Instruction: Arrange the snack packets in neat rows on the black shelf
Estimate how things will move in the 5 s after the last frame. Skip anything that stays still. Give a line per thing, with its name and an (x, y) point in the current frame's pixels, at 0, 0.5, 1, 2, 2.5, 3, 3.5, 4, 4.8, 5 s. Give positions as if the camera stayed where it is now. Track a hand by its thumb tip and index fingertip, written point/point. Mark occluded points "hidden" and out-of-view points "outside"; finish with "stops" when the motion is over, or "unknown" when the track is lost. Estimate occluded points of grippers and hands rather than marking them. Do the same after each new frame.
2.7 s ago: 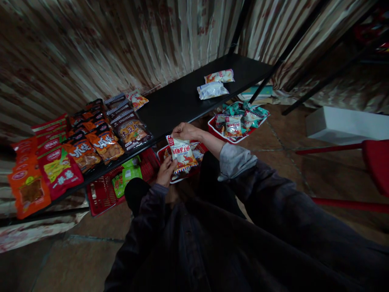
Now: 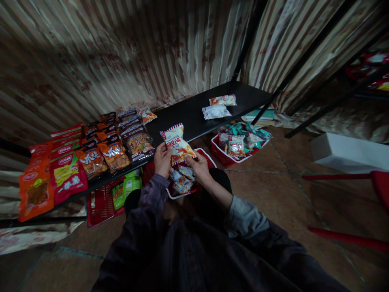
white and orange snack packet with striped edges: (177, 144) (169, 147) (167, 151) (176, 165) (175, 158) (164, 151) (165, 152) (164, 152) (171, 146) (173, 145)
left hand: (173, 146)/(167, 143) (169, 143)/(167, 141) (164, 147)/(164, 143) (174, 159)/(175, 153) (171, 161)/(174, 159) (159, 151)/(162, 150) (160, 152)/(162, 150) (163, 156)/(161, 150) (164, 154)/(168, 147) (166, 153)/(163, 147)
right hand: (185, 155)/(184, 151) (184, 165)/(175, 154) (179, 169)/(171, 163) (172, 145)/(173, 147) (173, 139)/(174, 142) (174, 147)/(173, 143) (175, 158)/(172, 151) (176, 156)/(171, 144) (171, 158)/(172, 142) (176, 152)/(175, 142)

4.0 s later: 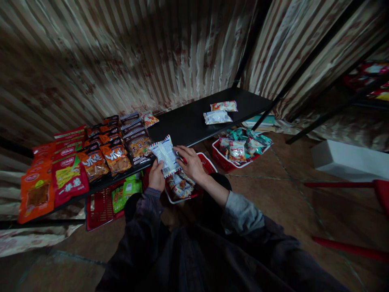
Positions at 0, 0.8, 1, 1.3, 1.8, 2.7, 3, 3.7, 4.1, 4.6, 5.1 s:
white and orange snack packet with striped edges: (165, 157) (172, 150) (174, 149) (175, 150) (175, 151) (170, 132) (165, 123) (154, 119) (153, 120) stops
left hand: (164, 160)/(163, 155) (166, 158)/(170, 152) (167, 158)/(165, 151) (173, 160)/(171, 158) (169, 147)/(171, 149) unknown
right hand: (178, 160)/(173, 149) (172, 162)/(173, 146) (178, 157)/(176, 147) (181, 152)/(178, 149) (182, 152)/(180, 152) (177, 135)/(176, 133) (171, 127)/(171, 125) (160, 121)/(160, 120) (159, 123)/(158, 122) (161, 126)/(160, 121) (160, 126)/(158, 120)

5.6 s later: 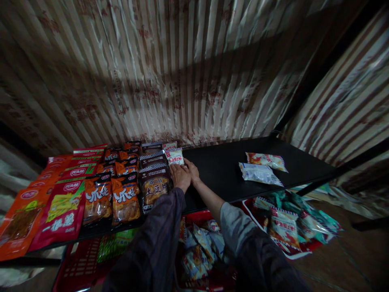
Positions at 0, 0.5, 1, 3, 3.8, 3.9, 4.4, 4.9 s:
white and orange snack packet with striped edges: hidden hidden hidden (198, 241) (201, 238) (201, 237) (199, 231) (204, 229)
left hand: (183, 167)/(178, 163) (183, 167)/(177, 165) (196, 182)/(195, 174) (186, 237)/(183, 238) (181, 244)/(179, 246) (178, 240)/(177, 244) (186, 249)/(182, 250) (178, 218)/(178, 220)
right hand: (183, 166)/(182, 159) (183, 166)/(181, 159) (192, 178)/(188, 173) (211, 239)/(209, 238) (210, 212)/(208, 215) (210, 211)/(208, 213) (217, 215)/(216, 216) (225, 245)/(225, 243)

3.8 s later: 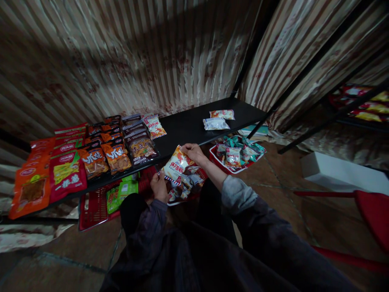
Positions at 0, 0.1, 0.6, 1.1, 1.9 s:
white and orange snack packet with striped edges: (176, 165) (176, 164) (174, 160) (176, 156) (176, 157)
left hand: (163, 169)/(164, 173) (162, 167)/(162, 171) (167, 170)/(165, 173) (159, 154)/(159, 156) (166, 142)/(163, 144)
right hand: (181, 149)/(180, 152) (181, 148)/(180, 151) (184, 147)/(184, 150) (188, 159)/(190, 161) (181, 173)/(185, 173)

